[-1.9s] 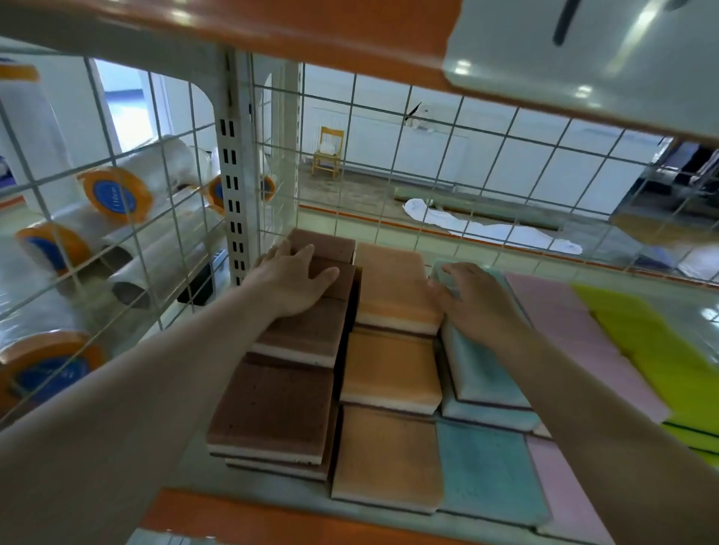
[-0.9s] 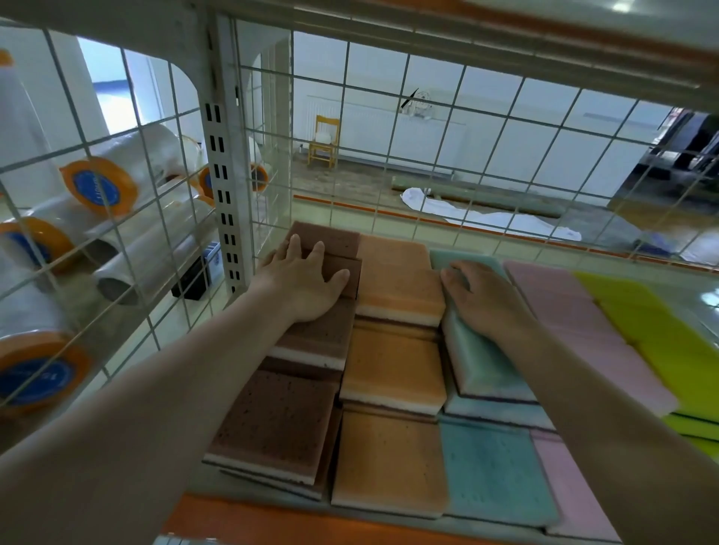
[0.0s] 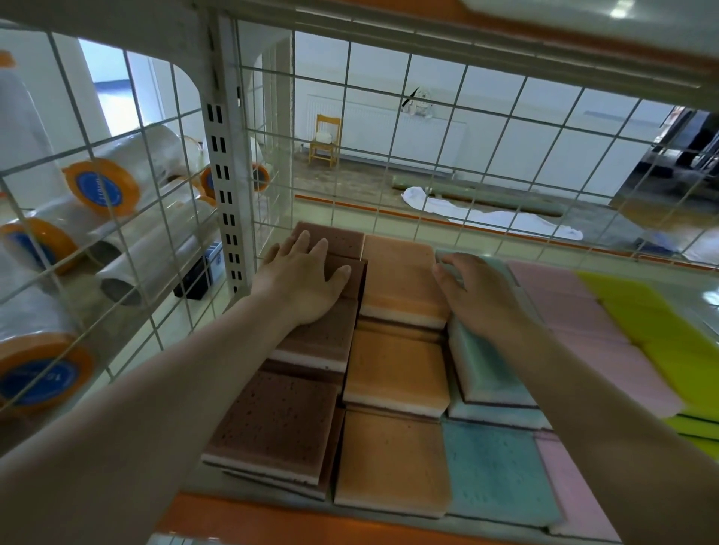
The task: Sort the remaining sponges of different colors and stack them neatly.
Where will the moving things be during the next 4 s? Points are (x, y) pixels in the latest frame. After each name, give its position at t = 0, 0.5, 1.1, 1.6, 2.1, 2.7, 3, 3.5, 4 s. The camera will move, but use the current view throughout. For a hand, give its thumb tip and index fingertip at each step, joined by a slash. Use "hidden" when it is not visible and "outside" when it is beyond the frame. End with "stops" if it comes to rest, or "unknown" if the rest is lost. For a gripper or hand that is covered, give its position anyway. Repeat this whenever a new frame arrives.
left hand: (347, 263)/(324, 231) (352, 274)/(326, 242) (350, 268)/(327, 233) (354, 273)/(337, 236) (354, 267)/(334, 235) (370, 273)/(354, 248) (383, 298)/(366, 278) (504, 388)/(497, 329) (490, 384)/(505, 335)
right hand: (434, 261)/(436, 255) (408, 275)/(403, 271) (413, 273)/(406, 275) (403, 270)/(397, 267) (405, 266)/(405, 258) (434, 278)/(431, 264) (475, 293)/(473, 284) (544, 346)/(536, 364) (553, 365)/(543, 370)

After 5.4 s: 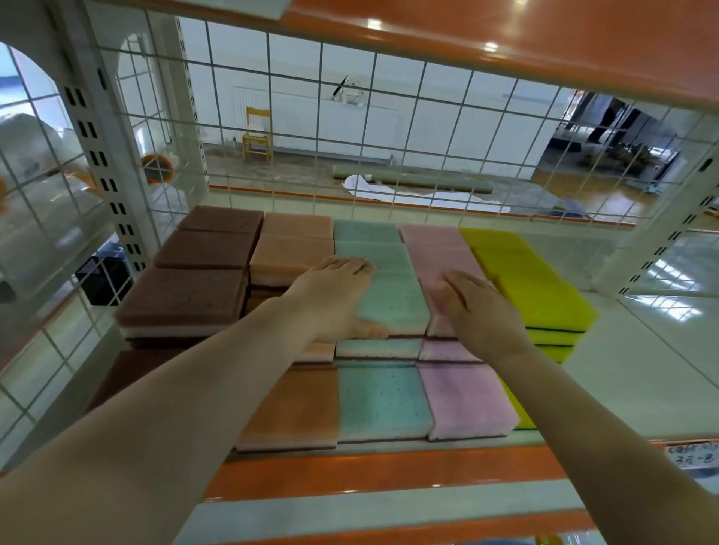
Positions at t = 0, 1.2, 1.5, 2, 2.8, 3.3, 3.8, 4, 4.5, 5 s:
left hand: (394, 327)/(380, 253) (461, 331)/(425, 254) (460, 333)/(421, 255) (461, 332)/(424, 253) (451, 328)/(418, 250) (424, 334)/(395, 266) (437, 388)/(425, 323) (430, 431)/(419, 365) (409, 444)/(395, 385) (411, 443)/(392, 378)
right hand: (440, 282)/(443, 265) (522, 266)/(517, 253) (516, 273)/(511, 259) (512, 270)/(507, 256) (494, 270)/(490, 257) (486, 285)/(477, 269) (527, 335)/(521, 301) (542, 378)/(537, 342) (532, 409)/(527, 383) (527, 406)/(521, 385)

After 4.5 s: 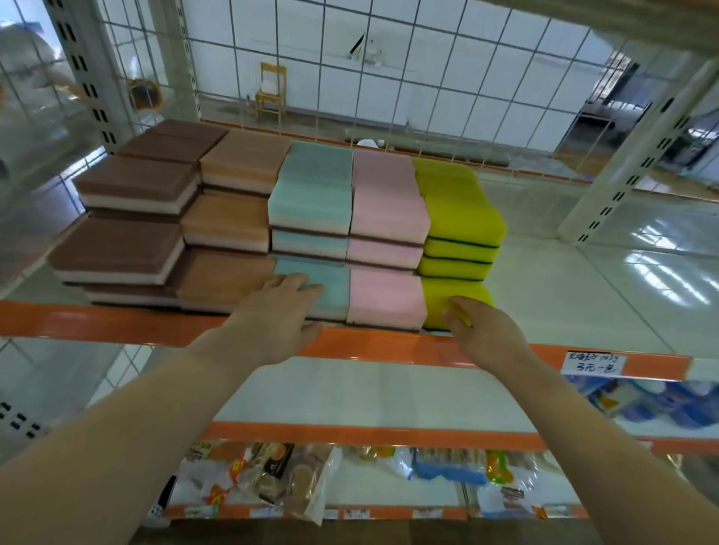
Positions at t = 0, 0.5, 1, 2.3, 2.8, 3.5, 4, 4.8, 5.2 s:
brown sponge: (118, 251) (118, 251) (118, 251) (118, 251) (122, 251) (147, 258) (146, 253) (152, 263) (149, 262)
left hand: (327, 316)/(326, 275) (329, 315)/(324, 270) (333, 316)/(328, 271) (133, 265)/(152, 244) (121, 270)/(107, 220) (153, 280)/(136, 237) (152, 281)/(148, 215) (154, 282)/(161, 218) (152, 279)/(159, 215)
right hand: (445, 306)/(451, 290) (439, 301)/(444, 290) (439, 300)/(445, 298) (243, 262)/(260, 240) (213, 266)/(230, 248) (216, 272)/(232, 257) (209, 274)/(225, 261) (207, 278)/(221, 263) (204, 280)/(218, 262)

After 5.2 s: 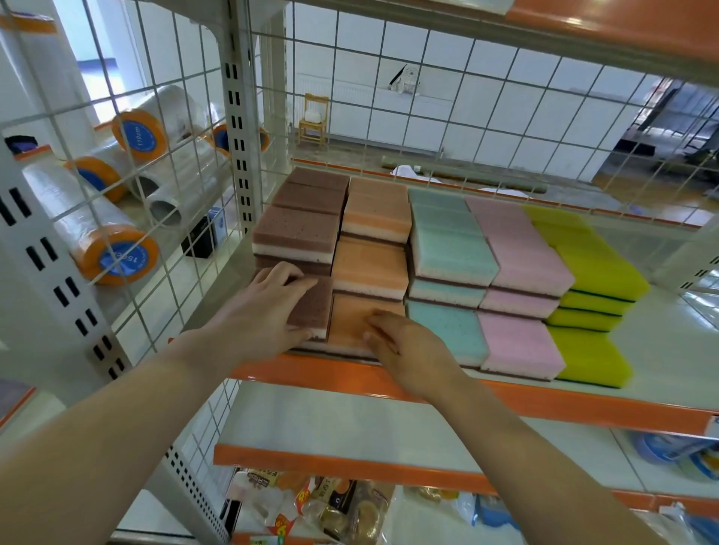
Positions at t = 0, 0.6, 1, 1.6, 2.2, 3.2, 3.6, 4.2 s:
left hand: (321, 327)/(321, 266) (321, 325)/(325, 261) (320, 328)/(326, 264) (316, 335)/(327, 269) (317, 333)/(327, 266) (313, 327)/(322, 261) (314, 328)/(328, 264) (330, 330)/(346, 267)
right hand: (364, 329)/(363, 308) (367, 321)/(363, 308) (368, 323)/(365, 317) (370, 324)/(364, 308) (369, 325)/(364, 310) (369, 323)/(364, 309) (369, 323)/(363, 309) (385, 322)/(382, 309)

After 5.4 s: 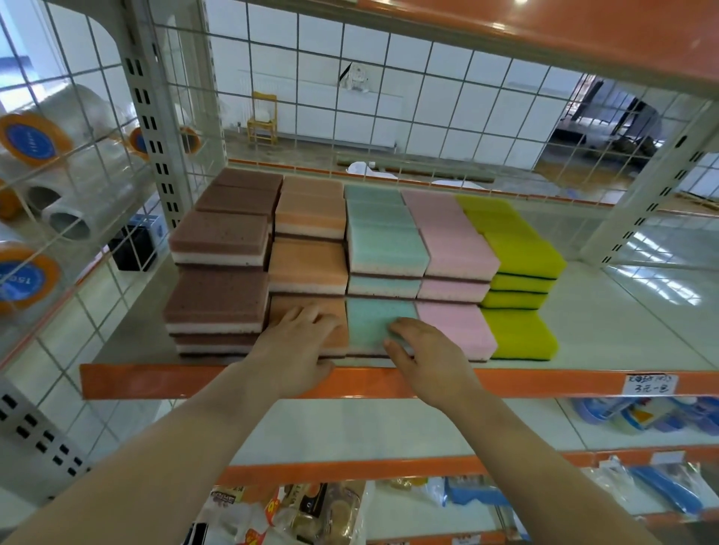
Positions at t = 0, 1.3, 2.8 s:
left hand: (339, 354)/(347, 313) (400, 351)/(402, 310) (443, 346)/(443, 306)
right hand: (384, 335)/(387, 314) (451, 338)/(443, 310) (500, 346)/(495, 314)

